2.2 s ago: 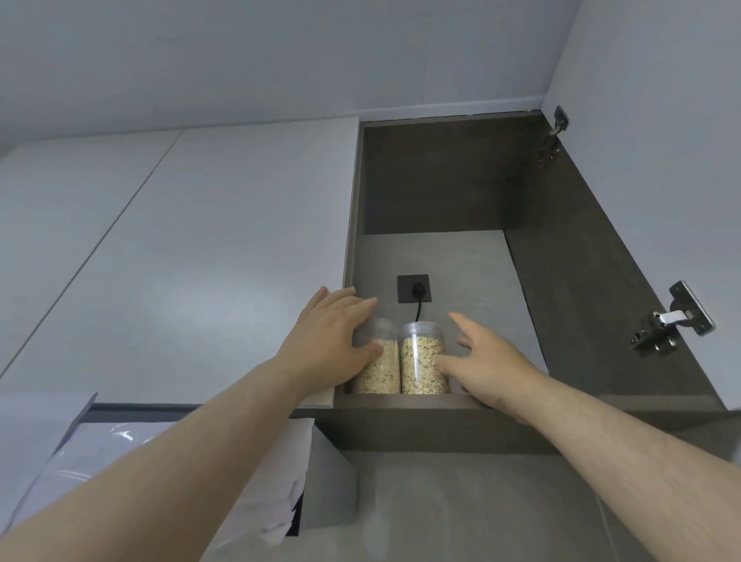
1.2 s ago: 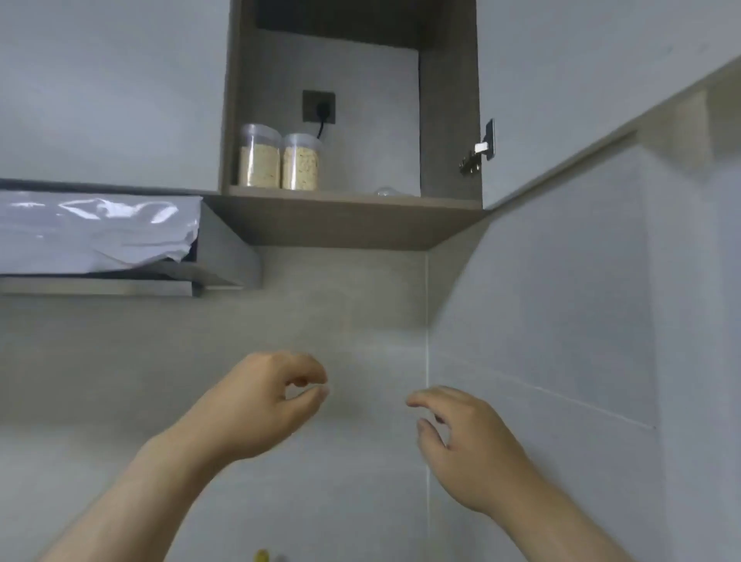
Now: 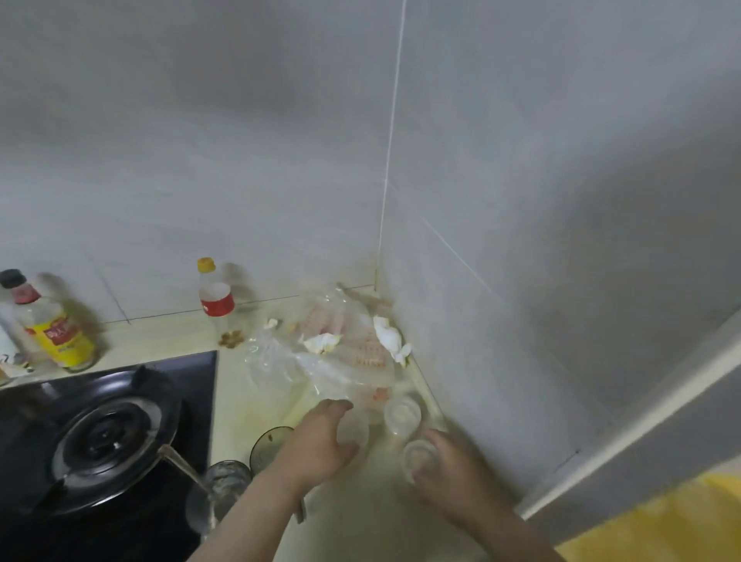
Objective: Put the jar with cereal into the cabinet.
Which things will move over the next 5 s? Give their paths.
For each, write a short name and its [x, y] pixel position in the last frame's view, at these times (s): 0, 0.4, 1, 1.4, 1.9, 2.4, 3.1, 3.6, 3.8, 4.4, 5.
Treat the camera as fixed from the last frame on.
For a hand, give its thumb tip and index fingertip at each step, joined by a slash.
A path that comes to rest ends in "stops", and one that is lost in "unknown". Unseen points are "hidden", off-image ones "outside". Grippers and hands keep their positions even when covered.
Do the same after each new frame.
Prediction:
clear lidded jar of oats: [352, 431] [356, 435] [340, 390] [304, 279] outside hidden hidden hidden hidden hidden hidden
clear lidded jar partly filled with oats: [419, 461] [419, 462] [432, 419] [440, 292] outside hidden hidden hidden hidden hidden hidden
left hand: [358, 439]/[351, 398] [353, 454]/[354, 414] [347, 404]/[340, 338] [305, 283]/[294, 220] outside unknown
right hand: [416, 467]/[411, 454] [404, 487]/[413, 453] [427, 425]/[442, 367] [436, 284]/[445, 227] outside unknown

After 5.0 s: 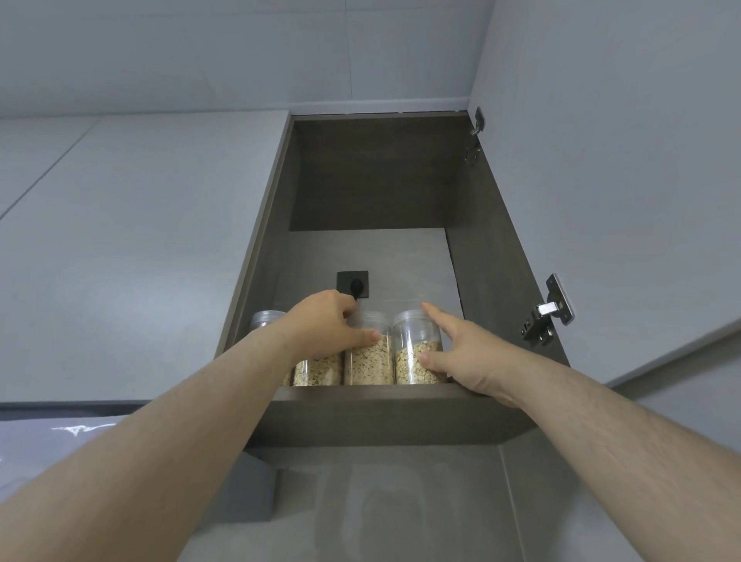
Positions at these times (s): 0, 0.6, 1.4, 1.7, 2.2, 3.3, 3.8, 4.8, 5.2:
left hand: [381, 333]/[356, 324] [379, 328]/[361, 288] outside outside unknown
right hand: [418, 355]/[422, 295] [425, 335]/[442, 289] outside outside unknown

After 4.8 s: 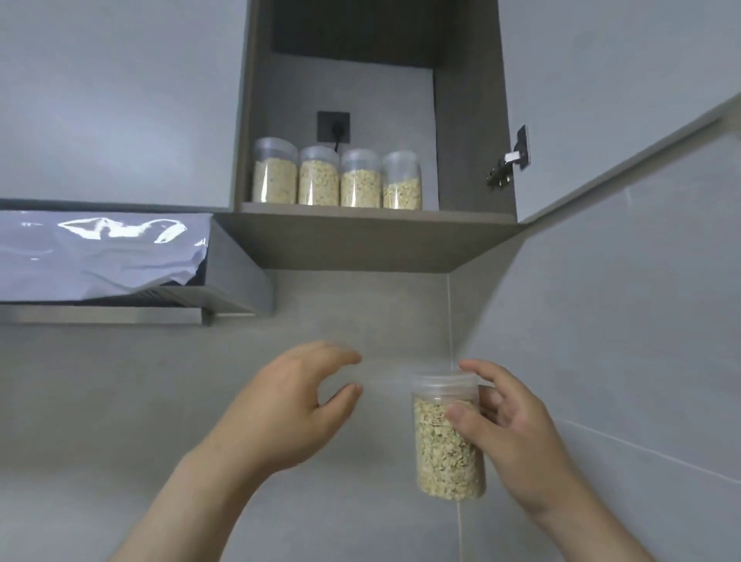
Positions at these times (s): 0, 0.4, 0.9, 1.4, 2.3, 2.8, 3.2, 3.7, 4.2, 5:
clear lidded jar of oats: [448, 436] [464, 314] [450, 209] [461, 169] [445, 178] [441, 183] stops
white cabinet door: [614, 75] [614, 75] [614, 75] [614, 75] [614, 75] [614, 75] [614, 75] [614, 75] [614, 75] outside
left hand: [359, 387]/[361, 358] [372, 247]/[375, 210] [371, 215]/[368, 212] [372, 215]/[370, 212] [371, 213]/[369, 212] [371, 214]/[369, 213] [371, 213]/[370, 212] [372, 213]/[367, 212] [377, 225]/[371, 208] [458, 172]/[476, 151]
right hand: [446, 427]/[453, 368] [454, 299]/[467, 263] [446, 186]/[460, 163] [466, 130]/[473, 119] [457, 177]/[457, 138] [453, 180]/[454, 143] [456, 181]/[454, 167] [458, 221]/[457, 217] [488, 222]/[481, 201] outside

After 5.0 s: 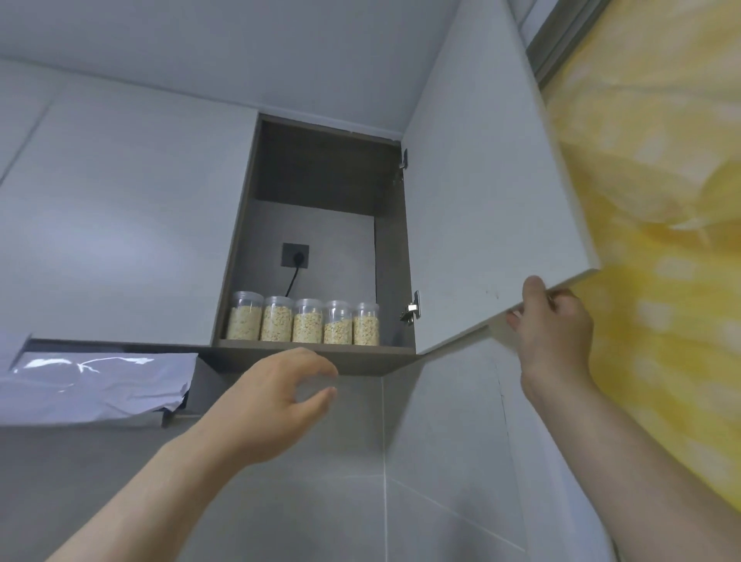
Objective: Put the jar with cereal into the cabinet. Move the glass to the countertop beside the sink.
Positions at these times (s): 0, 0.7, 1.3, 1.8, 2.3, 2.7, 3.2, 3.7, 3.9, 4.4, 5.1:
white cabinet door: [486, 174] [379, 183] [332, 227] [313, 239] [316, 244] [328, 251] [329, 257] [326, 261] [326, 261] [326, 261] hidden
left hand: [332, 384]/[343, 371] [381, 236]/[369, 183] [245, 286]/[251, 249] [222, 301]/[233, 277] [219, 318]/[225, 288] [218, 324]/[214, 300] [232, 334]/[228, 302] [231, 337]/[227, 311] [232, 337]/[227, 313] [217, 462]/[225, 454] outside
right hand: [530, 276]/[519, 299] [364, 295]/[374, 273] [292, 316]/[312, 297] [293, 323]/[316, 299] [307, 327]/[332, 302] [311, 334]/[330, 307] [314, 340]/[329, 313] [314, 342]/[329, 315] [315, 342]/[329, 315] [302, 472]/[295, 455] outside

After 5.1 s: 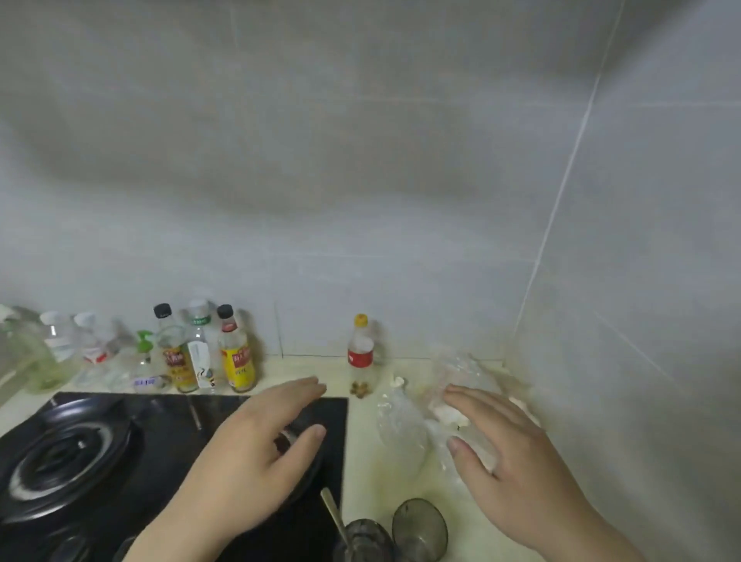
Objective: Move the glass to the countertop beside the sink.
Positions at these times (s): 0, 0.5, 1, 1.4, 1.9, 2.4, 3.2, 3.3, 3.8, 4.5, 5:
glass with a metal spoon: [362, 543] [362, 543] [369, 550] [374, 551] outside outside hidden hidden hidden hidden hidden
ribbed smoky glass mug: [419, 532] [419, 532] [421, 535] [417, 537] [393, 530] outside hidden hidden hidden hidden hidden
left hand: [322, 436]/[337, 390] [340, 546]/[346, 492] outside/[327, 524] outside/[360, 529] outside/[317, 557] outside unknown
right hand: [448, 442]/[435, 395] [439, 546]/[439, 490] [415, 554]/[430, 483] outside/[414, 491] outside/[388, 476] outside unknown

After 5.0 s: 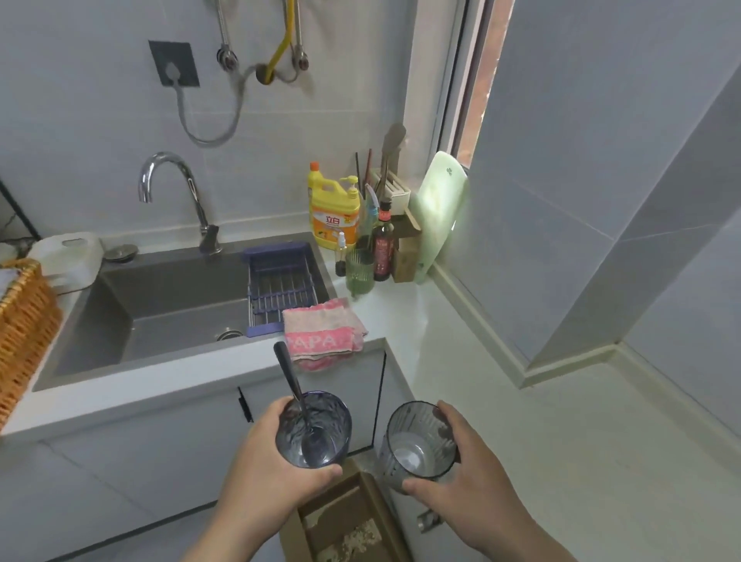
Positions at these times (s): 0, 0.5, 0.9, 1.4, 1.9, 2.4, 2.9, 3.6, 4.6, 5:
glass with a metal spoon: [313, 431] [381, 337] [416, 296] [434, 285] [436, 289] [439, 294] stops
ribbed smoky glass mug: [418, 445] [461, 369] [471, 340] [460, 315] [462, 320] stops
left hand: [347, 474]/[306, 400] [408, 358]/[377, 309] [431, 311]/[418, 278] [442, 295]/[436, 269] [444, 299]/[438, 273] [445, 305]/[440, 283] [426, 300]/[424, 289] [432, 325]/[435, 315] [336, 365]/[350, 359] [512, 557]/outside
right hand: [400, 480]/[435, 393] [454, 378]/[481, 333] [458, 338]/[488, 316] [446, 310]/[472, 296] [447, 316]/[474, 300] [456, 315]/[489, 300] [488, 329]/[492, 319] [530, 360]/[525, 344] [515, 514]/[515, 476] outside

